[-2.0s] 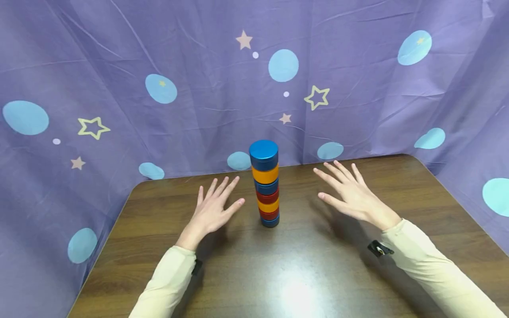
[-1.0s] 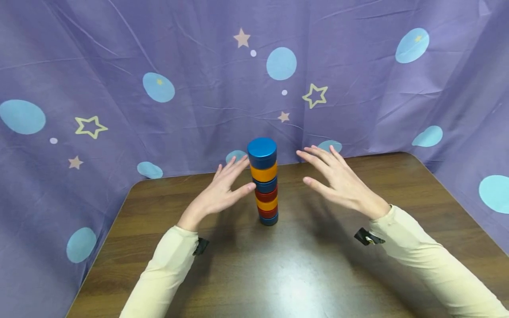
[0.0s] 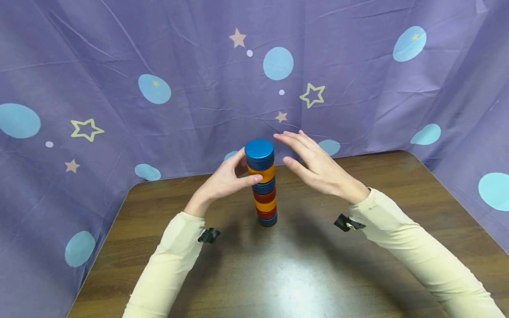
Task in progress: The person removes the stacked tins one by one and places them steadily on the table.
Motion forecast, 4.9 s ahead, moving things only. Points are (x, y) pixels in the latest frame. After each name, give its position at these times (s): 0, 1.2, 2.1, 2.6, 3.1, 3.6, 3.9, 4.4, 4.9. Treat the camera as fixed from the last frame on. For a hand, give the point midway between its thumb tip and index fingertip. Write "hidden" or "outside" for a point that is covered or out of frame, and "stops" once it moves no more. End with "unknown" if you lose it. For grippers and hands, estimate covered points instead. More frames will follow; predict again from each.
round blue tin: (260, 154) (259, 153) (274, 144) (287, 145) (290, 165) (289, 174) (288, 176) stops
right hand: (273, 148) (255, 150) (272, 143) (287, 144) (288, 165) (287, 173) (286, 176) stops

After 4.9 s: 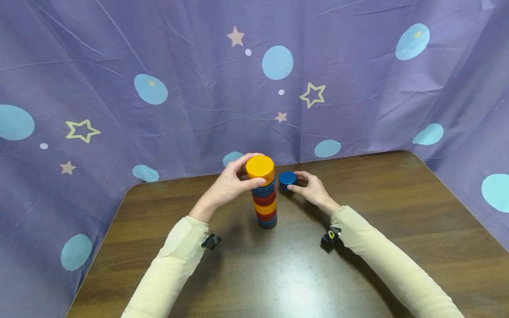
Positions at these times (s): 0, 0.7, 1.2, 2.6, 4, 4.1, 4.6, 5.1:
right hand: (285, 180) (285, 174) (284, 173) (293, 165) (288, 165) (288, 164) (283, 165) (275, 166)

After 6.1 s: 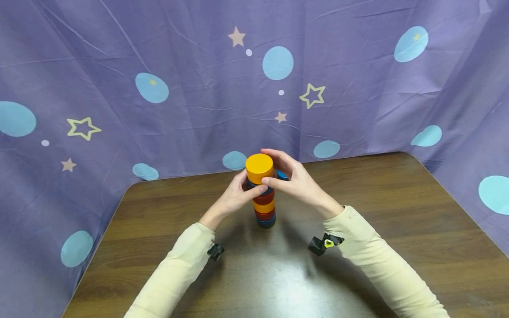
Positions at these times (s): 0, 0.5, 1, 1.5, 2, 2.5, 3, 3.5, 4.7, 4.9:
round orange tin: (260, 168) (260, 168) (269, 164) (279, 166) (289, 167) (292, 172) (298, 177) (303, 177) (306, 173) (306, 174)
right hand: (257, 165) (254, 165) (263, 162) (272, 163) (282, 164) (286, 172) (292, 177) (296, 177) (300, 171) (301, 172)

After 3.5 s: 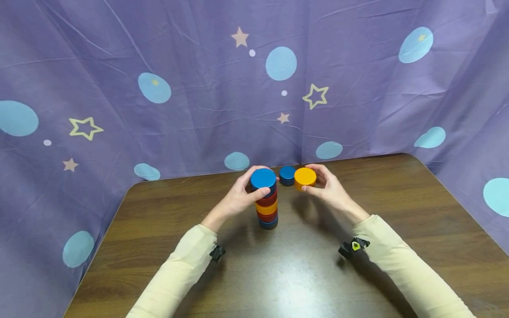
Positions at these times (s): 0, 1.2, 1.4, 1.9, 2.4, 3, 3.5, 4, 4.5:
right hand: (299, 178) (303, 172) (303, 173) (302, 172) (305, 170) (318, 166) (312, 170) (307, 169) (303, 170)

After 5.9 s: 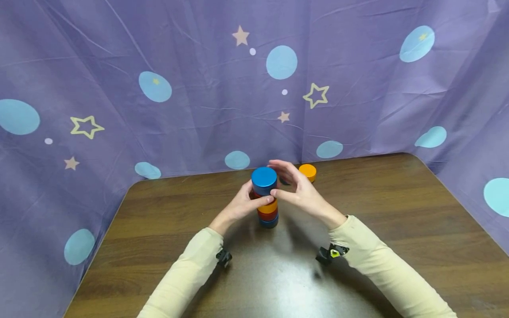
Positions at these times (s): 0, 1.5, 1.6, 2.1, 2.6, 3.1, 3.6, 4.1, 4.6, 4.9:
round blue tin: (265, 180) (283, 173) (287, 173) (302, 174) (314, 177) (322, 181) (327, 180) (331, 177) stops
right hand: (265, 177) (276, 170) (280, 170) (296, 171) (307, 174) (316, 178) (322, 177) (326, 175) stops

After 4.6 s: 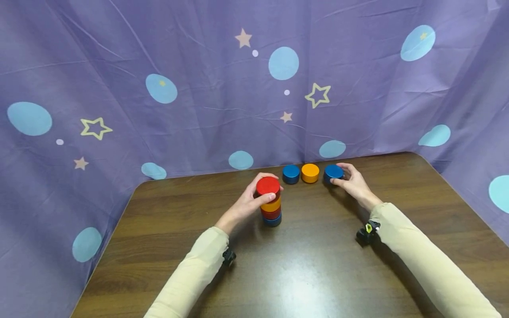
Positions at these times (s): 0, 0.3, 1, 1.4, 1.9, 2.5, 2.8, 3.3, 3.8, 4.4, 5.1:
left hand: (270, 186) (270, 187) (270, 186) (271, 187) (272, 187) (272, 184) (272, 184) (268, 189) (267, 193) (268, 197) (270, 198)
right hand: (328, 172) (329, 171) (327, 170) (326, 169) (325, 170) (331, 163) (330, 159) (323, 165) (315, 169) (299, 178) (278, 183)

